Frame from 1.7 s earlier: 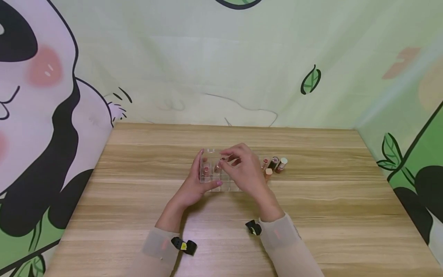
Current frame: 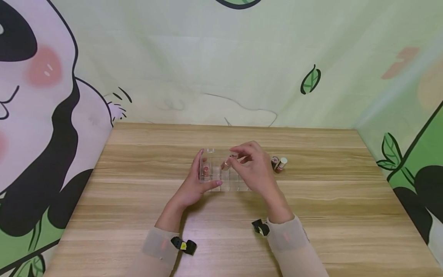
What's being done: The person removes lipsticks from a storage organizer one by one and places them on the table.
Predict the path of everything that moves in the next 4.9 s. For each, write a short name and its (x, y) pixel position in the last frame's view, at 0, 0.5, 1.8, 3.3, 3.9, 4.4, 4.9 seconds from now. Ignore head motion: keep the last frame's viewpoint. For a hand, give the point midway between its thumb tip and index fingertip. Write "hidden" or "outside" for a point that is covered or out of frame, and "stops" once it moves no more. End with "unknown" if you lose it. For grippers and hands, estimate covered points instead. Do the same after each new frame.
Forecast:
rose-gold lipstick with clear cap: (227, 163) (232, 162) (241, 164) (249, 161) (253, 160) (256, 160) (260, 160)
right hand: (227, 154) (231, 154) (241, 155) (251, 152) (254, 151) (258, 151) (260, 150)

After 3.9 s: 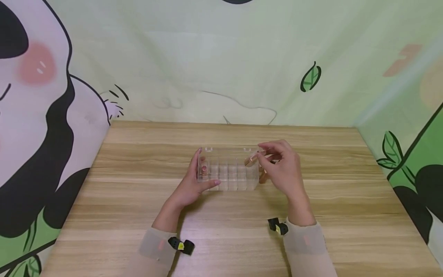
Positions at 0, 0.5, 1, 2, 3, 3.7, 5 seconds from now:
rose-gold lipstick with clear cap: (251, 159) (255, 159) (258, 159) (265, 160) (271, 159) (276, 160) (280, 163)
right hand: (253, 150) (257, 150) (259, 149) (265, 150) (270, 149) (274, 150) (276, 156)

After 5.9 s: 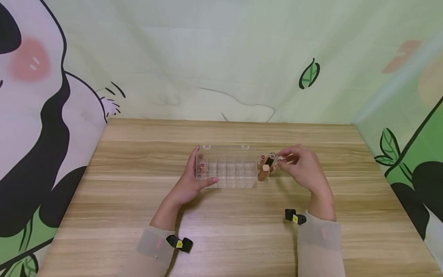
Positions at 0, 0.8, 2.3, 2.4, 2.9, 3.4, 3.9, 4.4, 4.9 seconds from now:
rose-gold lipstick with clear cap: (276, 165) (274, 170) (273, 173) stops
right hand: (272, 158) (270, 162) stops

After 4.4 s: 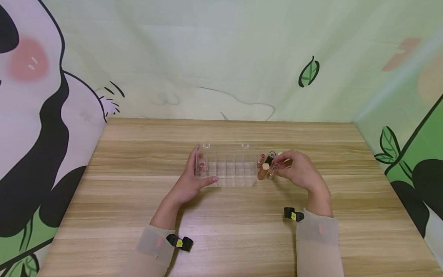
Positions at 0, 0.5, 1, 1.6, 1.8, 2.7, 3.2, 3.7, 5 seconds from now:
right hand: (268, 165) (270, 164) (268, 162) (266, 161) (264, 160) (259, 162) (254, 162) (250, 161) (239, 161)

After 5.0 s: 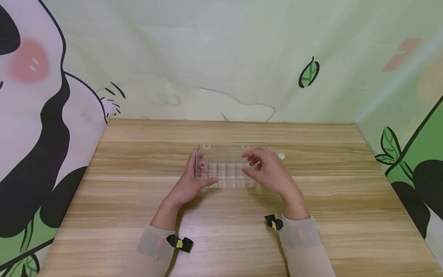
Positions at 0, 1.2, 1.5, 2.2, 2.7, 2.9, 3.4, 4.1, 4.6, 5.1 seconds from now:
right hand: (239, 162) (230, 164) (229, 164) (223, 165) (218, 165) (216, 165) (214, 164) (209, 163) (204, 162) (201, 163)

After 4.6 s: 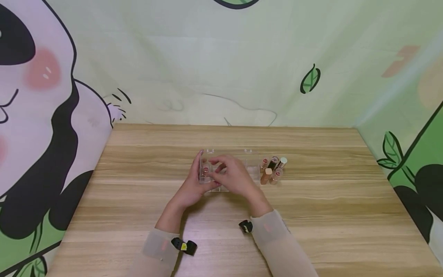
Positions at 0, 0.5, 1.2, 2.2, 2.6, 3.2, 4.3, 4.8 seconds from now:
rose-gold lipstick with clear cap and red tip: (206, 172) (206, 172) (206, 170) (206, 171) (206, 170) (207, 167) (213, 168) (218, 167)
right hand: (207, 166) (205, 167) (203, 167) (204, 164) (204, 162) (206, 159) (212, 157) (218, 156)

